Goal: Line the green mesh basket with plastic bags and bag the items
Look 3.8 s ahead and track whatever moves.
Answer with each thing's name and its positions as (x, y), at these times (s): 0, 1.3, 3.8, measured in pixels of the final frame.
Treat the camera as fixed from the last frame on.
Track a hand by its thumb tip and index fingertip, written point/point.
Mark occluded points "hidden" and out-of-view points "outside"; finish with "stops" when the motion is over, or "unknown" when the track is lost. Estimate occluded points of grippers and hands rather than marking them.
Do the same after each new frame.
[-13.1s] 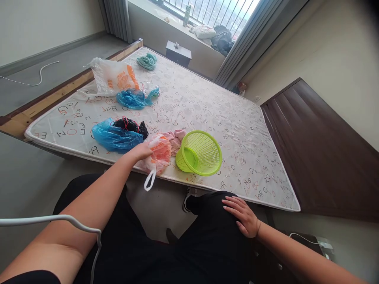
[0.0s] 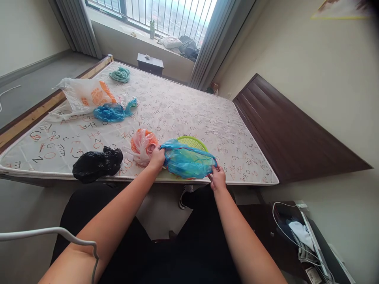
green mesh basket: (191, 151) (185, 166) (180, 172)
blue drawstring plastic bag: (187, 160) (183, 169) (175, 175)
left hand: (166, 148)/(167, 146) (172, 153)/(172, 153) unknown
right hand: (211, 164)/(214, 166) (208, 156)/(207, 155) (196, 171)/(196, 166)

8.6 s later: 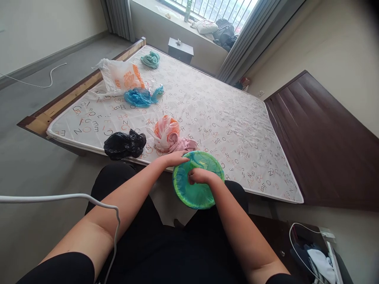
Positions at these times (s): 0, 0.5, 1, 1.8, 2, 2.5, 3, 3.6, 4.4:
green mesh basket: (198, 180) (198, 180) (199, 180) (200, 176) (200, 176) (199, 175) (199, 172) (200, 174) (191, 160)
blue drawstring plastic bag: (198, 182) (197, 182) (198, 182) (200, 179) (199, 179) (199, 178) (198, 176) (199, 176) (190, 163)
left hand: (190, 160)/(192, 156) (189, 161)/(192, 157) (190, 162)/(193, 157) (190, 155)/(192, 154) (190, 156)/(191, 156) (191, 154)/(193, 154) (190, 151)/(188, 149) (190, 150)/(188, 149) (178, 140)/(176, 139)
right hand: (191, 179)/(189, 183) (190, 171)/(185, 166) (190, 175)/(188, 173) (230, 191)/(231, 182) (233, 194)/(231, 183) (225, 196)/(220, 193) (224, 191)/(220, 182) (226, 188)/(225, 179) (209, 153)/(206, 147)

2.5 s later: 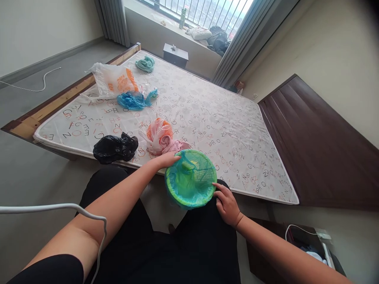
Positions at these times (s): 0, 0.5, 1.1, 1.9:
green mesh basket: (191, 178) (191, 175) (192, 177) (183, 162)
blue drawstring plastic bag: (191, 181) (191, 178) (192, 179) (182, 166)
left hand: (182, 157)/(185, 157) (183, 154)/(181, 152) (182, 153)/(181, 151) (170, 142)/(169, 142)
right hand: (217, 199)/(212, 196) (216, 194)/(212, 185) (218, 191)/(217, 182) (201, 155)/(199, 149)

